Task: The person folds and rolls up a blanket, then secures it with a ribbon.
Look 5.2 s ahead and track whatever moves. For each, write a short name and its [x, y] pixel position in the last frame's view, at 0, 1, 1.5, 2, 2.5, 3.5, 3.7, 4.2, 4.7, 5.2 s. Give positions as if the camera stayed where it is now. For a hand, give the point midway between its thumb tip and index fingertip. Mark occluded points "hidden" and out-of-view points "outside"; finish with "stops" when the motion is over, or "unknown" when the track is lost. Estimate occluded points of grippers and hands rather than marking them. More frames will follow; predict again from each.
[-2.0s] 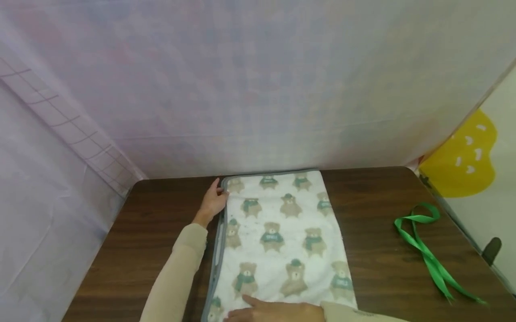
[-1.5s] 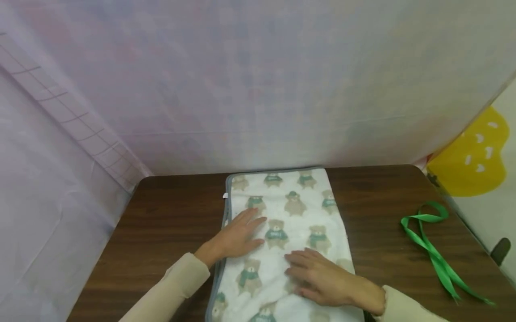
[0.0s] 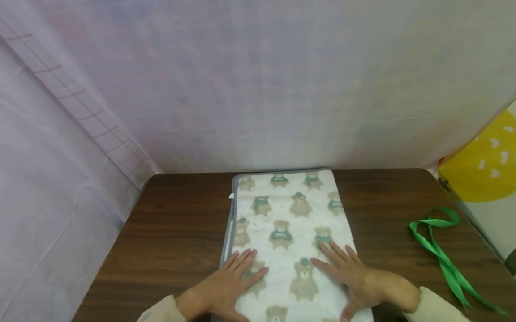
left hand: [267, 286] [275, 211] [274, 213] [284, 250] [274, 285] [272, 317] [272, 317] [276, 321] [265, 299] [254, 280]
right hand: [330, 282] [317, 216] [317, 226] [320, 252] [330, 293] [330, 321] [330, 321] [329, 321] [331, 319] [347, 301]

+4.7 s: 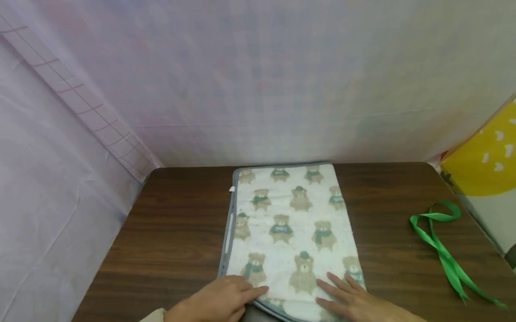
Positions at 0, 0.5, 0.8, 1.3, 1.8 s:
white teddy-bear print blanket with gray trim: [290, 240] [290, 237] [290, 230] [291, 222] hidden
left hand: [265, 292] [254, 273] [252, 253] [247, 228] unknown
right hand: [330, 312] [346, 294] [349, 272] [352, 241] unknown

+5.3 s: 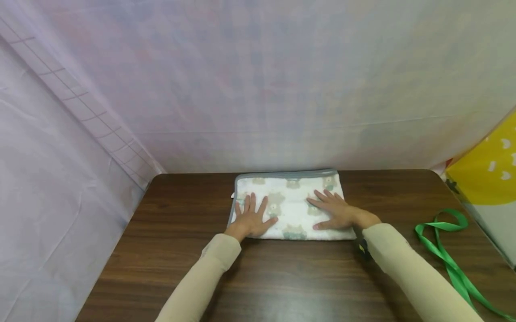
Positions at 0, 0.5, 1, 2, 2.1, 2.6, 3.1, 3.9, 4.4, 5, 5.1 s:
white teddy-bear print blanket with gray trim: [289, 207] [292, 210] [295, 221] [296, 232] [295, 232] [293, 232] [297, 233] [300, 235] stops
left hand: [279, 205] [280, 206] [280, 209] [283, 212] [284, 215] [288, 222] [290, 220] unknown
right hand: [317, 211] [318, 215] [317, 228] [312, 242] [316, 239] [321, 230] [321, 234] [315, 253] [322, 252] stops

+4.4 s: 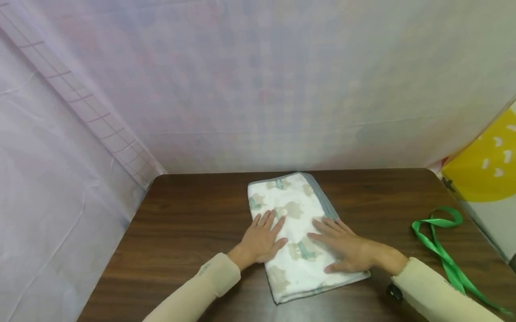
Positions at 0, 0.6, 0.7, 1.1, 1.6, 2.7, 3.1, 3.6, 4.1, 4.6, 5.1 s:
white teddy-bear print blanket with gray trim: [300, 234] [300, 233] [301, 233] [300, 232] [301, 232] [299, 228] [299, 225] stops
left hand: [292, 225] [301, 241] [301, 241] unknown
right hand: [322, 249] [321, 252] [320, 252] [315, 254] [316, 258] [320, 265] [330, 264] [333, 262] [332, 246] [332, 234] [331, 234]

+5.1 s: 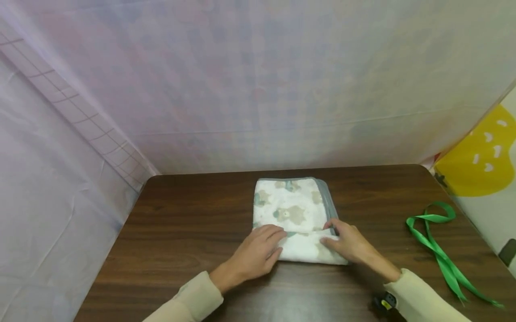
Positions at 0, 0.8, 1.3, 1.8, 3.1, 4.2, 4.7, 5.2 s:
left hand: [291, 238] [293, 252] [285, 244] [284, 243] [269, 212] [292, 233] unknown
right hand: [328, 233] [321, 249] [325, 243] [326, 249] [330, 216] [330, 211] [315, 233] [320, 230]

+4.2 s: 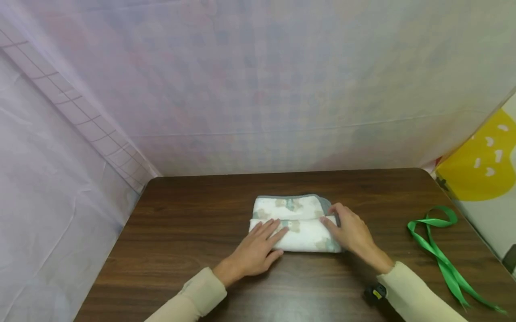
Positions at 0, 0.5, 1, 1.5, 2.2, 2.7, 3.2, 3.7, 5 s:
right hand: [330, 214] [315, 236] [321, 233] [322, 236] [320, 218] [324, 201] [324, 197] [324, 198] [313, 216]

